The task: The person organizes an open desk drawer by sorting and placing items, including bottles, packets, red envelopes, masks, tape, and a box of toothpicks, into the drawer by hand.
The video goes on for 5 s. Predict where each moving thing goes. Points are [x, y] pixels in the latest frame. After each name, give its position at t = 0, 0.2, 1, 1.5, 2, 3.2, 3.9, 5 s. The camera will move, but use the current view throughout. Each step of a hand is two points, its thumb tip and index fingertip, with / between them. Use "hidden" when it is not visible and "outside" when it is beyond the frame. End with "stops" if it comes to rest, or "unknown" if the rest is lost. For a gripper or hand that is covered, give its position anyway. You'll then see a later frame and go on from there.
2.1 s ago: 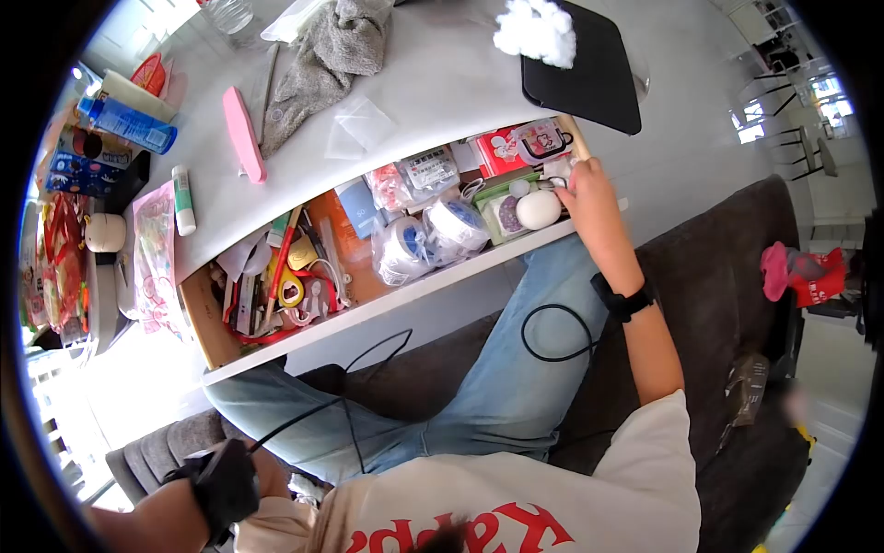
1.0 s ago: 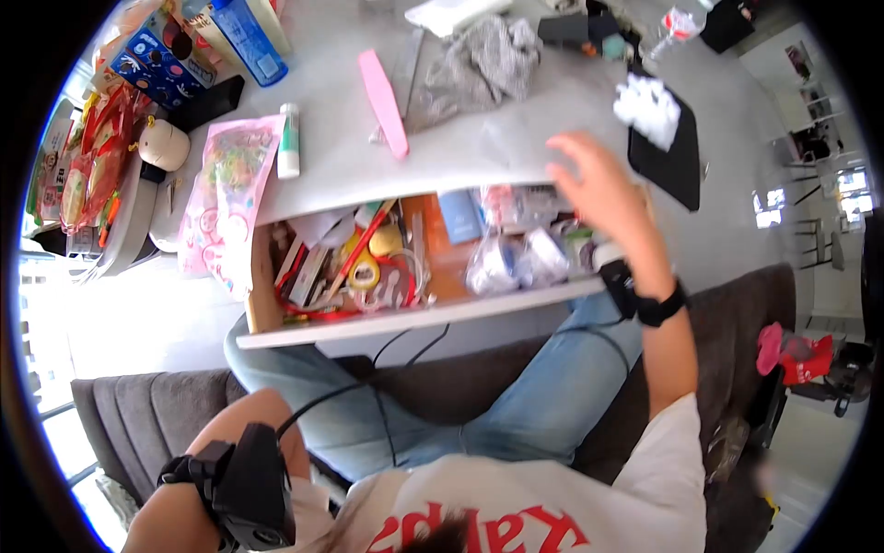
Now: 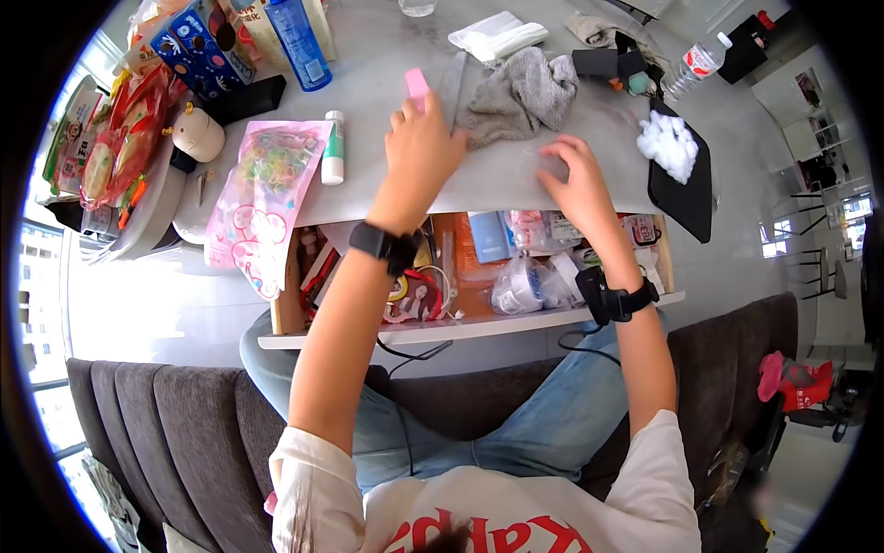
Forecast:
clear plastic sticks: [449, 260] [449, 260] [447, 256] [441, 255] [441, 251] [421, 110] [412, 140] [412, 140]
long pink case: [420, 97] [435, 112] [411, 128] stops
left hand: [459, 133]/[428, 94] [456, 116]/[428, 82] [437, 117]/[405, 111] [319, 319]/[306, 268] [382, 347]/[387, 311] [387, 157]/[384, 113] [281, 267]/[292, 222] [419, 303]/[419, 277]
right hand: [540, 176]/[547, 155] [524, 187]/[536, 161] [462, 278]/[450, 270] [432, 285]/[437, 277] [436, 255]/[437, 254] [451, 311]/[444, 287] [417, 311]/[411, 268] [456, 291]/[453, 267]

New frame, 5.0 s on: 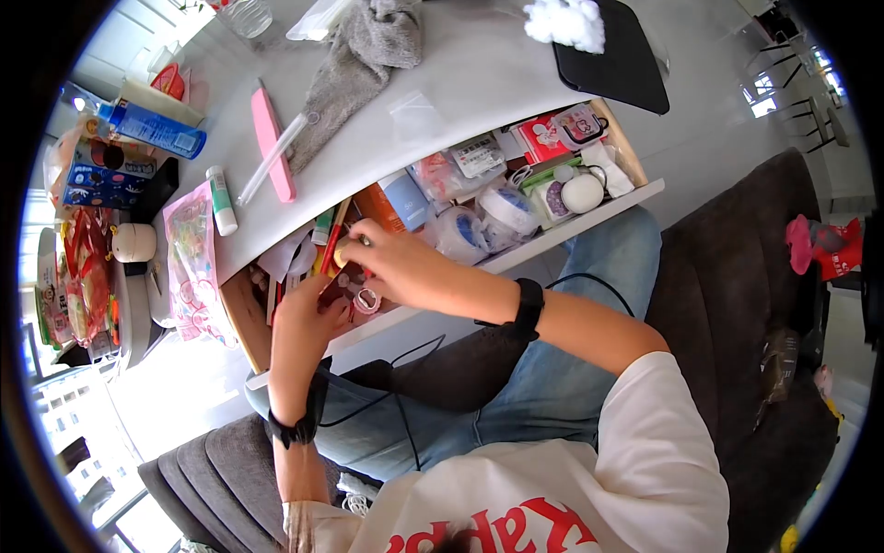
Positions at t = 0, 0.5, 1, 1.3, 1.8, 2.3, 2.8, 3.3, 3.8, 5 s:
thin dark flat card: [345, 283] [565, 155] [561, 156] [554, 159] [558, 160] [555, 162] [548, 167] hidden hidden hidden
left hand: [342, 305]/[334, 279] [553, 179]/[544, 171] [537, 170]/[534, 168] [533, 172]/[533, 167] [531, 172]/[533, 167] [528, 170]/[528, 169] [525, 173]/[525, 171] [422, 244]/[427, 226] [343, 318]/[346, 303] [317, 345]/[313, 330]
right hand: [371, 280]/[355, 259] [589, 147]/[582, 138] [589, 145]/[585, 140] [578, 152]/[576, 148] [591, 154]/[585, 153] [590, 170]/[583, 167] [575, 173]/[561, 167] [573, 159]/[570, 156] [570, 164]/[568, 161] [414, 262]/[390, 245]

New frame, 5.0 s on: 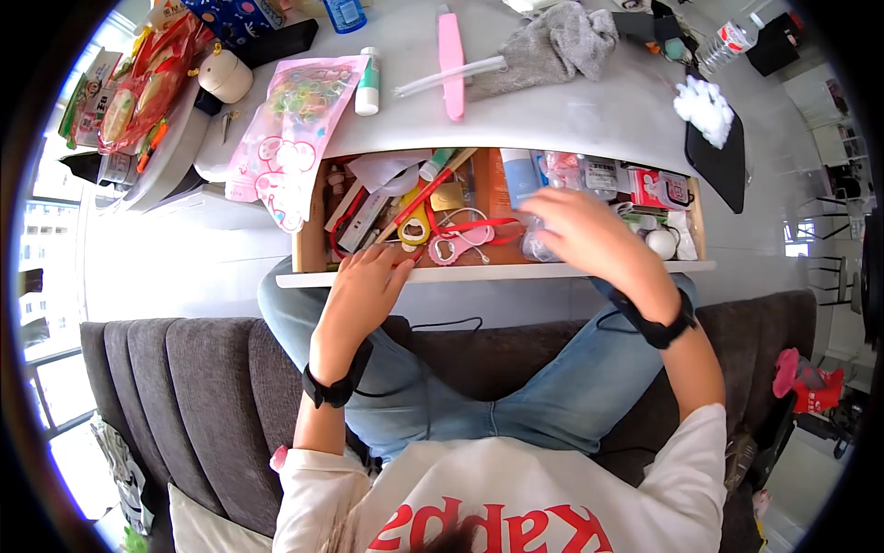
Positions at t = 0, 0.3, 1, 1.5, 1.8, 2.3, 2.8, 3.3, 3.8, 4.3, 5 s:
white tape roll: [401, 180] [402, 182] [422, 202] [436, 192] [319, 221] [354, 232] [324, 236] [524, 237] [538, 241] [519, 239] [560, 242]
bagged round blue-and-white container: [543, 241] [543, 241] [543, 241] [551, 238] [542, 238] [546, 244] [551, 237] [587, 237] [604, 235] [613, 233] [611, 233]
left hand: [403, 265]/[399, 250] [354, 231]/[350, 215] [407, 192]/[395, 176] [444, 190]/[437, 158] [327, 214]/[324, 175] [353, 231]/[354, 188] [331, 227]/[328, 200] [519, 232]/[528, 211] [535, 245]/[543, 228] [514, 230]/[520, 233] [536, 243]/[543, 236]
right hand: [545, 230]/[531, 206] [435, 197]/[415, 176] [441, 225]/[435, 199] [575, 246]/[579, 203] [555, 246]/[553, 201] [557, 249]/[538, 214] [578, 242]/[556, 203] [596, 241]/[584, 202] [612, 246]/[602, 202] [615, 245]/[610, 201] [618, 244]/[616, 205]

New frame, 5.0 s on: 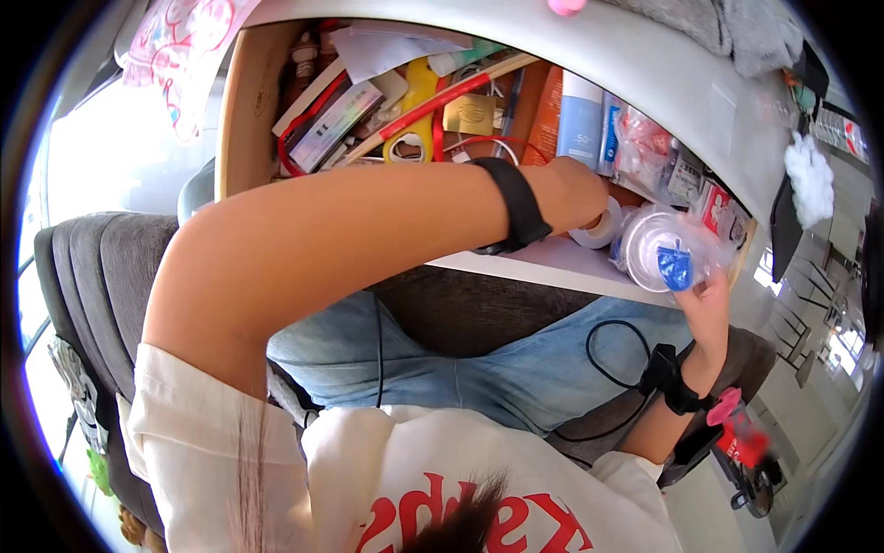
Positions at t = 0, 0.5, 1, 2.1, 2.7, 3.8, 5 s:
bagged round blue-and-white container: [664, 250] [603, 219] [625, 232] [596, 220] [629, 238] stops
folded white paper: [384, 48] [384, 48] [384, 48] [384, 48] [382, 48] [381, 151] [692, 216]
left hand: [571, 216]/[579, 207] [565, 198]/[566, 182] [613, 247]/[593, 208] [279, 244]/[291, 199] [298, 182]/[301, 138] [359, 183]/[338, 124] [697, 215]/[683, 182]
right hand: [671, 276]/[688, 226] [625, 249]/[636, 201] [710, 289]/[719, 271] [608, 263]/[629, 239] [425, 57]/[414, 23] [417, 211]/[443, 130] [707, 253]/[719, 223]

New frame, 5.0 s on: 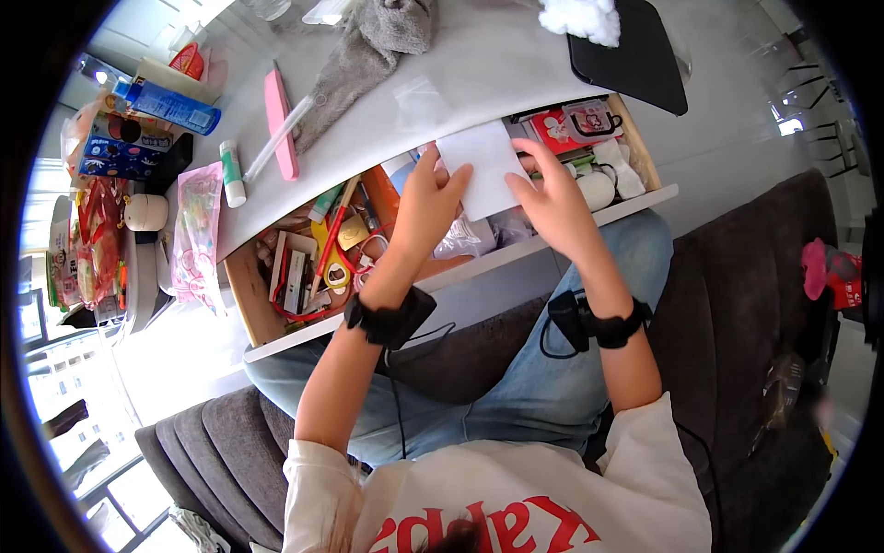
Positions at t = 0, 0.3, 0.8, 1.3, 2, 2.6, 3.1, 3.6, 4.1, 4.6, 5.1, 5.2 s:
folded white paper: [482, 169] [490, 163] [487, 150] stops
beige plastic stand: [283, 260] [283, 260] [283, 260] [283, 260] [303, 250] [269, 288] [256, 295] [256, 297] [260, 299] [287, 282] [308, 273] [307, 274]
flat dark box with white label: [294, 281] [294, 281] [294, 281] [294, 281] [302, 276] [281, 297] [268, 299] [266, 299] [265, 296] [290, 273] [329, 289] [329, 289]
yellow and red toothpick pack: hidden hidden hidden hidden hidden hidden hidden hidden [278, 264] [305, 251] [300, 262] [301, 262]
small clear grey case: hidden hidden hidden hidden hidden hidden hidden hidden [287, 260] [317, 230] stops
chopsticks in red sleeve: [333, 236] [333, 236] [333, 236] [333, 236] [333, 236] [346, 262] [353, 204] stops
green and white glue stick: [325, 203] [325, 203] [325, 203] [325, 203] [318, 214] [361, 216] [348, 202] stops
red strap: [304, 314] [304, 314] [304, 314] [304, 314] [304, 314] [265, 305] [255, 312] [265, 324] [266, 325] hidden hidden hidden
left hand: [469, 167]/[456, 158] [468, 167]/[454, 159] [474, 185]/[460, 158] [373, 258]/[375, 235] [305, 290]/[276, 238] [268, 297]/[259, 283] [252, 301]/[232, 277] [249, 303]/[233, 276] [248, 306]/[243, 280] [275, 282]/[274, 263] [293, 271]/[289, 252] [292, 272]/[288, 253]
right hand: [508, 178]/[512, 146] [510, 163]/[510, 136] [505, 185]/[504, 135] [507, 182]/[502, 145] [323, 208]/[308, 197] [356, 212]/[345, 203] [321, 268]/[292, 239] [318, 255]/[299, 232] [292, 249]/[277, 244] [301, 242]/[306, 232] [294, 246]/[293, 225] [299, 244]/[299, 228]

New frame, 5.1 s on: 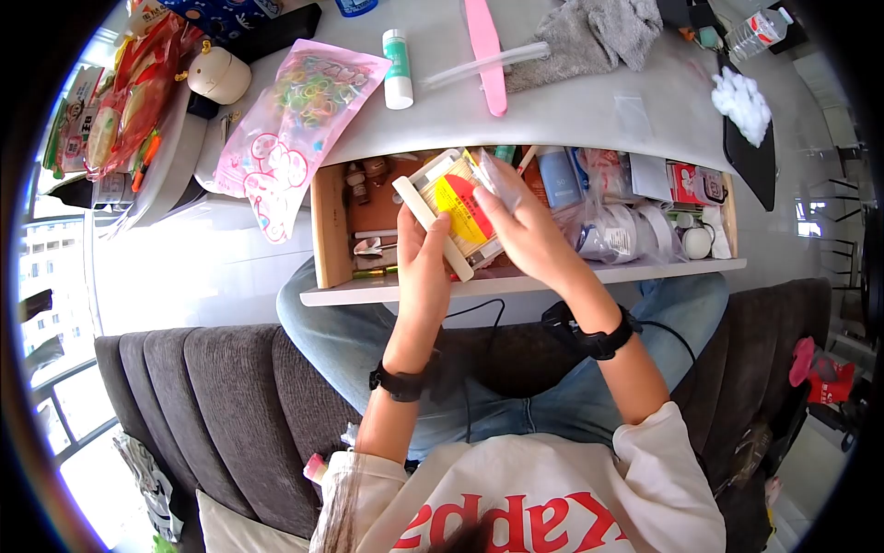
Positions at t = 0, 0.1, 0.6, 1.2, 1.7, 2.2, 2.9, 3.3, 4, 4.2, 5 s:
beige plastic stand: [439, 221] [437, 221] [418, 236] [432, 217] [434, 196] [477, 202] [444, 217] [393, 205] [445, 237] [437, 246] [361, 293]
flat dark box with white label: [477, 249] [476, 249] [465, 218] [449, 177] [494, 150] [558, 135] [610, 125] [621, 130] [440, 181] [424, 197] [330, 275]
yellow and red toothpick pack: [463, 207] [462, 207] [451, 229] [472, 218] [500, 193] [547, 182] [593, 168] [605, 176] [467, 219] [456, 227] [387, 281]
small clear grey case: [497, 180] [502, 181] [540, 172] hidden hidden hidden hidden hidden hidden hidden hidden
red strap: hidden hidden hidden [460, 289] [445, 257] [478, 235] [467, 203] [437, 217] stops
left hand: [444, 214]/[432, 189] [442, 215]/[430, 189] [419, 228]/[436, 203] [442, 218]/[430, 185] [428, 198]/[423, 163] [484, 226]/[442, 151] [422, 230]/[426, 194] [409, 233]/[374, 162] [421, 234]/[435, 195] [422, 240]/[439, 205] [360, 290]/[304, 239]
right hand: [481, 187]/[475, 162] [488, 188]/[478, 169] [517, 183]/[507, 189] [486, 228]/[489, 207] [509, 194]/[507, 177] [563, 184]/[536, 164] [609, 174]/[592, 150] [618, 184]/[604, 156] [491, 224]/[488, 164] [488, 229]/[475, 174] [400, 286]/[372, 242]

